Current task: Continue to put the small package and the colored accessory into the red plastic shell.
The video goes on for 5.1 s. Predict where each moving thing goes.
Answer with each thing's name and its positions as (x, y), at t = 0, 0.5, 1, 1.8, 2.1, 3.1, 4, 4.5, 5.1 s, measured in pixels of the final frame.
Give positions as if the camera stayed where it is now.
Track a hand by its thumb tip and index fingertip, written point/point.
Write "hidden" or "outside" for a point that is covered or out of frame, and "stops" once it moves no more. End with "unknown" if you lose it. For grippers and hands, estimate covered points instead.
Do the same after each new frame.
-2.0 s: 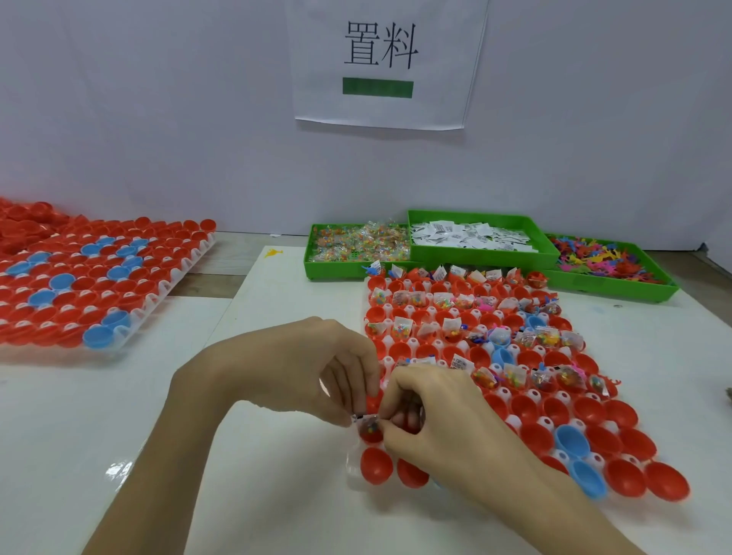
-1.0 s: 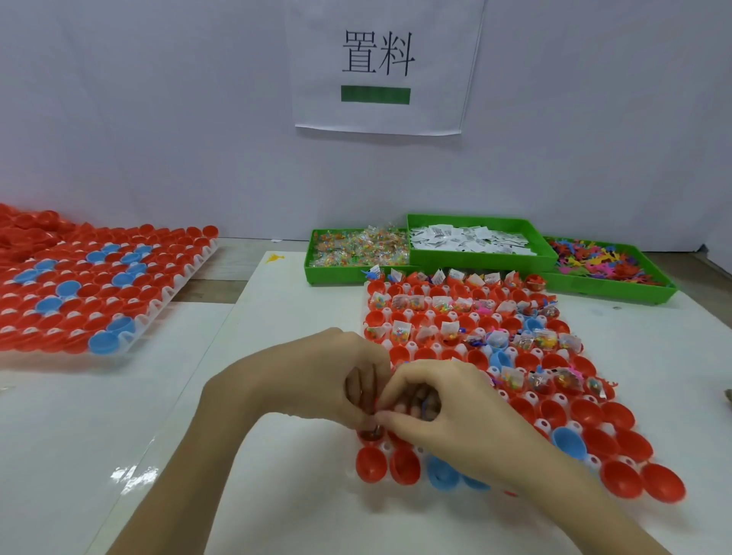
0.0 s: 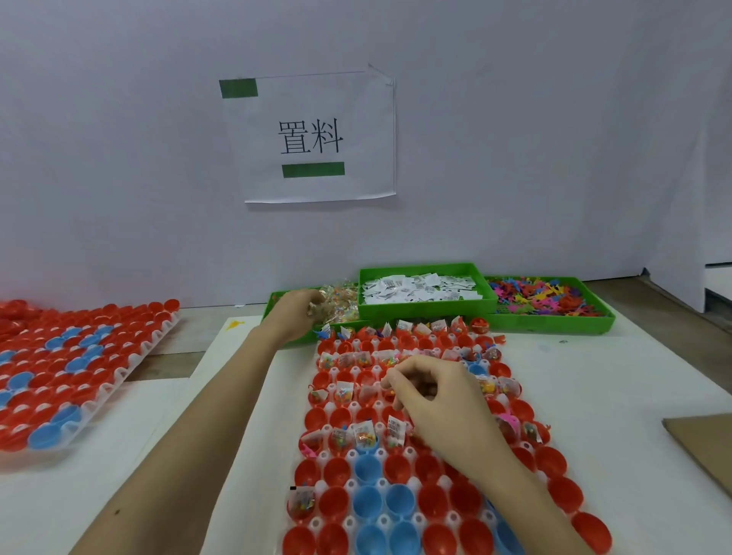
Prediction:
small clear packet of colored beads: hidden hidden (325, 359) (323, 359) (332, 362) (367, 383) (357, 380) (363, 387) (365, 387)
small white paper slip: hidden hidden hidden hidden (387, 314) (368, 381) (356, 376) (363, 384) (365, 384)
left hand: (317, 312)/(320, 301) (310, 299)/(312, 297) (334, 365)/(319, 366) (327, 366)/(325, 345) (340, 372)/(331, 346) (365, 397)/(360, 386) (349, 390)/(345, 382) (359, 396)/(353, 387) (359, 397)/(352, 390)
right hand: (391, 369)/(386, 389) (396, 369)/(389, 386) (414, 329)/(404, 321) (422, 284)/(425, 291) (388, 315)/(387, 311) (371, 388)/(372, 376) (512, 294)/(512, 293) (515, 290)/(518, 301) (527, 294)/(528, 293)

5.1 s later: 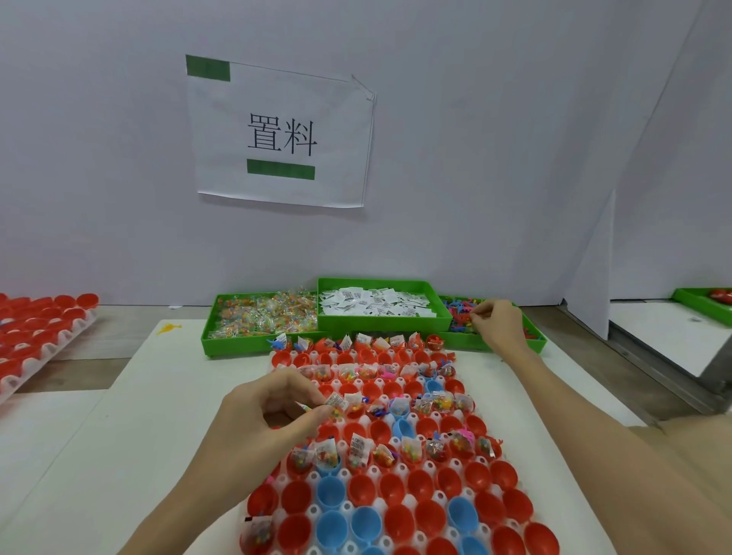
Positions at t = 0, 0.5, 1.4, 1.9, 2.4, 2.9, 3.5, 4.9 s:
small clear packet of colored beads: (336, 404) (335, 406) (332, 409) (330, 406) (332, 408) (331, 407) (337, 422) (291, 535)
small white paper slip: (336, 400) (335, 403) (332, 405) (330, 403) (332, 404) (330, 403) (336, 419) hidden
left hand: (328, 415)/(323, 407) (332, 414)/(324, 406) (326, 414)/(322, 410) (321, 411)/(317, 405) (323, 414)/(320, 408) (325, 412)/(320, 405) (330, 425)/(327, 413) (280, 529)/(283, 520)
right hand: (475, 315)/(476, 315) (469, 295)/(469, 294) (462, 311)/(464, 311) (467, 305)/(466, 309) (468, 303)/(466, 307) (414, 320)/(418, 313) (347, 417)/(332, 407) (306, 530)/(299, 528)

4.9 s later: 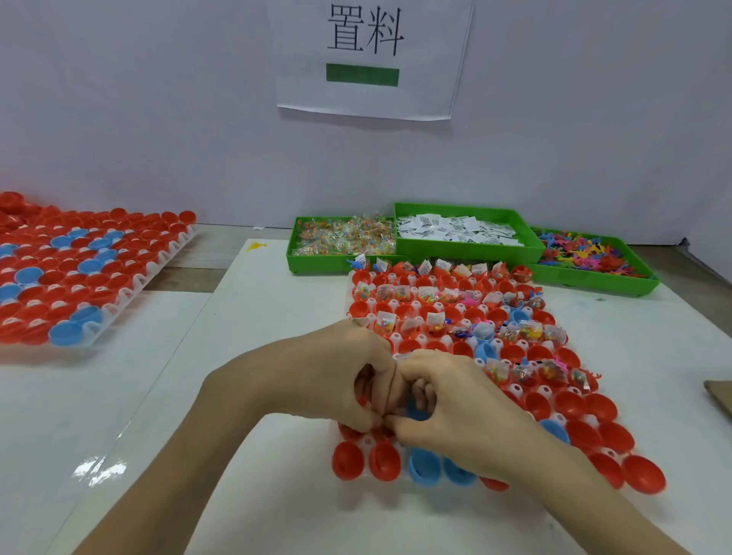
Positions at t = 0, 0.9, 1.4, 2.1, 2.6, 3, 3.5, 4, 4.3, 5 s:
small clear packet of colored beads: hidden hidden hidden (342, 226) (403, 306) (399, 299) (404, 303) (402, 306) (399, 304) (417, 336)
small white paper slip: hidden hidden hidden hidden hidden hidden hidden hidden (426, 219) (420, 337)
left hand: (372, 418)/(376, 411) (338, 235)/(336, 234) (340, 248)/(338, 245) (347, 239)/(341, 223) (405, 316)/(401, 306) (407, 304)/(394, 299) (411, 309)/(398, 306) (408, 313)/(398, 310) (405, 309)/(394, 306) (424, 345)/(417, 326)
right hand: (395, 423)/(391, 420) (448, 309)/(442, 336) (449, 305)/(443, 334) (463, 300)/(454, 322) (465, 255)/(453, 252) (427, 229)/(427, 218) (427, 234)/(427, 229) (425, 238)/(430, 234) (434, 222)/(434, 228) (420, 329)/(410, 335)

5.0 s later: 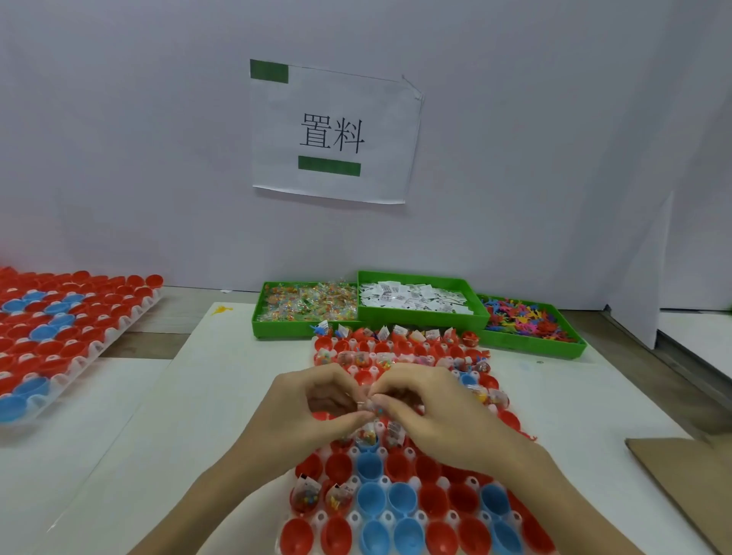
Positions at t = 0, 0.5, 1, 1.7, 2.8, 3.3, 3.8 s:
small clear packet of colored beads: (371, 406) (369, 403) (369, 402) (370, 404) (385, 430) (373, 482) (366, 491)
small white paper slip: (373, 406) (370, 402) (370, 400) (371, 402) (385, 429) (374, 481) (367, 487)
left hand: (376, 415)/(370, 396) (370, 413)/(370, 390) (370, 415)/(373, 387) (374, 416)/(378, 392) (388, 439)/(388, 408) (379, 491)/(370, 461) (359, 491)/(367, 473)
right hand: (374, 398)/(365, 404) (480, 300)/(467, 303) (492, 322)/(490, 320) (495, 316)/(495, 314) (394, 424)/(387, 418) (381, 488)/(376, 470) (379, 498)/(376, 478)

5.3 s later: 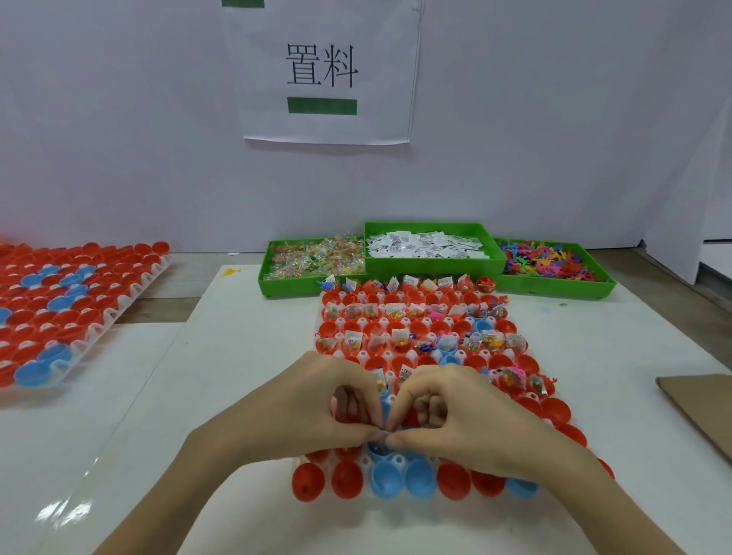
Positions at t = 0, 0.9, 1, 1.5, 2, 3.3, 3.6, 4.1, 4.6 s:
small clear packet of colored beads: hidden hidden hidden (318, 262) (346, 294) (374, 309) (377, 311) stops
left hand: (382, 435)/(380, 424) (323, 267)/(321, 261) (328, 270)/(324, 262) (319, 274)/(307, 265) (360, 296)/(353, 288) (372, 319)/(371, 311) (375, 322)/(374, 316) (375, 323)/(374, 316) (378, 323)/(375, 307)
right hand: (385, 441)/(391, 433) (409, 351)/(410, 372) (412, 349)/(412, 372) (423, 336)/(423, 362) (458, 311)/(451, 331) (429, 245)/(436, 249) (426, 245)/(431, 255) (423, 232)/(436, 240) (438, 231)/(440, 235)

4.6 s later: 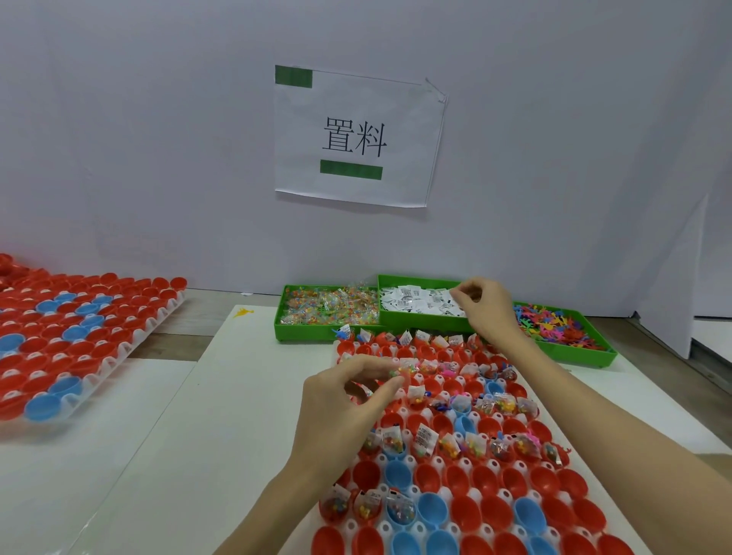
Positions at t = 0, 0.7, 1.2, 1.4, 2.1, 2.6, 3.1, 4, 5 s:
small clear packet of colored beads: (401, 373) (436, 394) (423, 389) (420, 389) (426, 395) (454, 416) (450, 487) (440, 510) (447, 508)
small white paper slip: (456, 293) (433, 396) (411, 384) (409, 385) (417, 392) (448, 414) (446, 486) hidden hidden
small purple plastic accessory: hidden hidden hidden hidden (520, 311) (459, 403) hidden hidden hidden
left hand: (403, 381)/(401, 365) (428, 400)/(423, 382) (420, 397)/(420, 378) (421, 398)/(418, 382) (427, 404)/(427, 384) (447, 420)/(446, 398) (453, 495)/(451, 478) (440, 496)/(430, 488) (368, 331)/(371, 349)
right hand: (452, 290)/(453, 294) (432, 368)/(421, 380) (534, 299)/(528, 293) (514, 328)/(519, 311) (523, 313)/(533, 304) (464, 395)/(460, 382) (455, 484)/(445, 471) (447, 506)/(444, 500) (484, 413)/(472, 438)

